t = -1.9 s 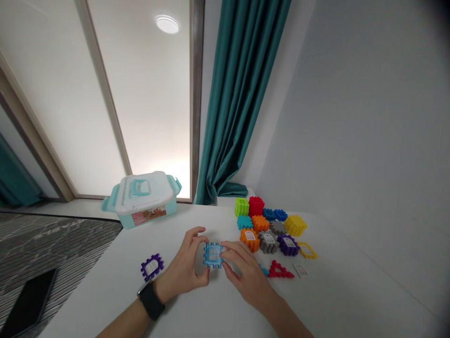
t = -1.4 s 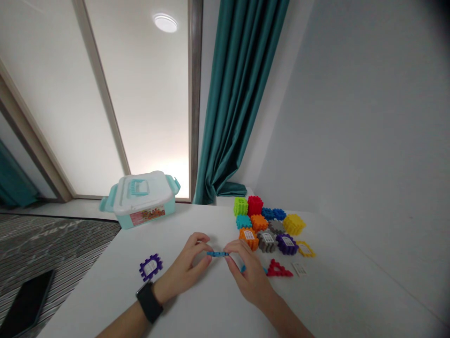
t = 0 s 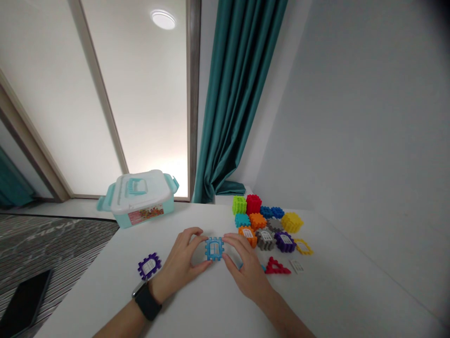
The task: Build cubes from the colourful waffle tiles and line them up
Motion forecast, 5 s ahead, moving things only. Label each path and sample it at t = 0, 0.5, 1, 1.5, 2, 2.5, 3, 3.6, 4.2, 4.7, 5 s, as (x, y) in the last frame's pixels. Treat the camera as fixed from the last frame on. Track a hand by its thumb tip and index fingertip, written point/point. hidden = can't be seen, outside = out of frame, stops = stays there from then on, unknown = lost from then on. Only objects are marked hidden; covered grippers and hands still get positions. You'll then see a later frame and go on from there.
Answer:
blue square window tile: (214, 249) (213, 247) (217, 252) (219, 254) (216, 255) (211, 249) (215, 253) (222, 255) (253, 250) (277, 230) (278, 213)
left hand: (207, 260)/(209, 241) (207, 258)/(208, 239) (210, 258)/(211, 256) (213, 259)/(209, 269) (209, 257)/(208, 262) (201, 263)/(207, 242) (203, 265)/(209, 244) (209, 267)/(217, 247) (243, 260)/(249, 240) (256, 233)/(260, 223) (254, 221)/(259, 221)
right hand: (226, 254)/(221, 242) (224, 257)/(216, 249) (228, 253)/(223, 252) (228, 246)/(228, 254) (227, 257)/(221, 257) (223, 263)/(217, 250) (220, 266)/(215, 249) (231, 267)/(221, 256) (261, 263)/(252, 251) (286, 240)/(278, 231) (288, 224)/(283, 217)

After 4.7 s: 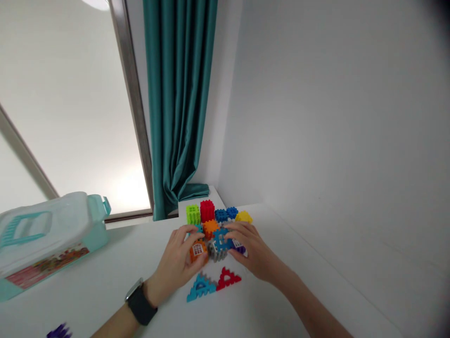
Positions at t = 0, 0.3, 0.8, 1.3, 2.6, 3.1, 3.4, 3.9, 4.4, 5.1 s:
blue square window tile: (223, 240) (228, 218) (225, 211) (224, 212) stops
left hand: (201, 252)/(204, 239) (201, 236)/(206, 235) (202, 232)/(208, 231) (202, 232)/(208, 230) (201, 233)/(207, 230) (201, 232)/(205, 231) (197, 238)/(202, 236) (168, 255)/(173, 253) (106, 300)/(114, 293) outside/(71, 331)
right hand: (232, 249)/(224, 242) (237, 226)/(233, 221) (229, 217)/(222, 206) (228, 218)/(221, 205) (229, 218)/(221, 210) (226, 218)/(221, 213) (220, 227)/(213, 220) (200, 246)/(190, 242) (157, 290)/(145, 286) (147, 326)/(131, 326)

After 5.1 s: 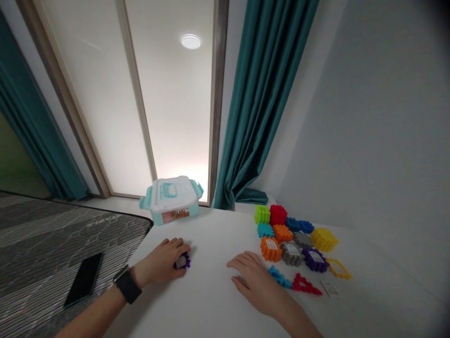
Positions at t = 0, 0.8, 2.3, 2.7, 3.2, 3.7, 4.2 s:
purple square window tile: (181, 260) (223, 257) (236, 263) (228, 254) (229, 255) (231, 259) (234, 262)
left hand: (181, 272)/(190, 256) (222, 267)/(229, 250) (226, 278)/(232, 252) (223, 264)/(225, 244) (223, 265)/(225, 246) (227, 262)/(229, 261) (229, 259)/(225, 267)
right hand: (237, 279)/(226, 273) (241, 265)/(236, 267) (241, 255)/(240, 256) (243, 264)/(236, 252) (242, 266)/(232, 258) (241, 263)/(236, 260) (240, 253)/(240, 260)

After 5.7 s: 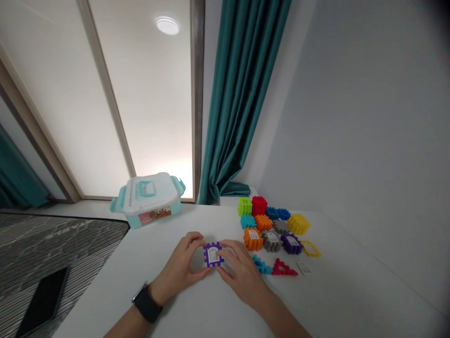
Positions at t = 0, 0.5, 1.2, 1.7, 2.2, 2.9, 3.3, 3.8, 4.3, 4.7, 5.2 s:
purple square window tile: (213, 254) (215, 254) (246, 254) (289, 255) (295, 238) (293, 240) stops
left hand: (206, 268)/(208, 249) (211, 268)/(211, 248) (241, 267)/(240, 247) (279, 269)/(277, 250) (270, 269)/(276, 262) (270, 267)/(275, 261) (270, 267)/(275, 261) (269, 267)/(274, 262) (257, 260)/(263, 255) (216, 252)/(221, 249) (202, 258)/(209, 254)
right hand: (222, 266)/(216, 257) (220, 265)/(216, 258) (252, 266)/(246, 256) (294, 267)/(290, 256) (301, 247)/(296, 239) (297, 249)/(292, 241) (297, 249)/(292, 241) (301, 253)/(294, 245) (285, 256)/(276, 250) (247, 250)/(237, 249) (222, 266)/(216, 260)

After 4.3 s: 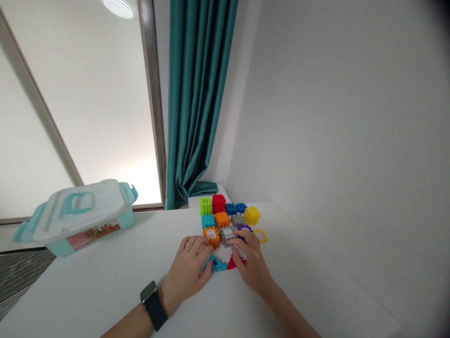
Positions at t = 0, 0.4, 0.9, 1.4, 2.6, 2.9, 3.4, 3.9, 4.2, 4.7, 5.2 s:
white box lid with teal handle: (80, 204) (80, 204) (80, 204) (80, 204) (80, 204) (80, 204) (83, 202) (150, 203) (155, 230) (150, 245) (149, 251)
teal plastic storage box: (87, 229) (87, 229) (87, 229) (87, 229) (87, 229) (87, 229) (82, 228) (74, 219) (74, 219) (82, 218) (94, 212)
left hand: (209, 261)/(215, 254) (166, 262)/(174, 257) (154, 272)/(162, 266) (155, 273)/(163, 265) (122, 254)/(129, 255) (42, 244)/(39, 236) (44, 245)/(46, 240) (100, 239)/(104, 231) (101, 237)/(107, 235) (21, 240)/(37, 246) (37, 227)/(34, 231)
right hand: (236, 250)/(228, 245) (199, 253)/(189, 253) (177, 274)/(171, 270) (179, 275)/(172, 274) (171, 281)/(158, 280) (129, 240)/(118, 236) (109, 211)/(100, 215) (170, 225)/(156, 222) (174, 248)/(162, 250) (163, 280)/(155, 270) (165, 278)/(155, 270)

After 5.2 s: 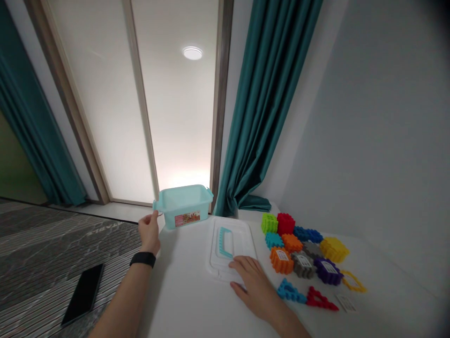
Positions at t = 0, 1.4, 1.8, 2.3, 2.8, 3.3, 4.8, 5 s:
teal plastic storage box: (184, 207) (194, 224) (208, 222) (213, 221) (216, 222) stops
bunch of lime green tiles: (269, 221) (269, 221) (269, 221) (269, 221) (268, 221) (267, 206) (211, 228) (211, 228)
bunch of red square tiles: (286, 220) (286, 220) (286, 220) (286, 220) (286, 220) (286, 220) (284, 207) (248, 213)
left hand: (157, 210)/(153, 212) (172, 232)/(160, 216) (185, 230)/(172, 219) (192, 229)/(187, 223) (195, 227)/(189, 223) (195, 228)/(190, 224) (200, 231)/(195, 226) (201, 230)/(196, 225)
right hand: (238, 283)/(228, 271) (238, 278)/(229, 257) (242, 276)/(232, 253) (272, 245)/(262, 233) (272, 231)/(263, 219) (266, 219)/(260, 209) (280, 212)/(272, 202) (244, 219)/(236, 204)

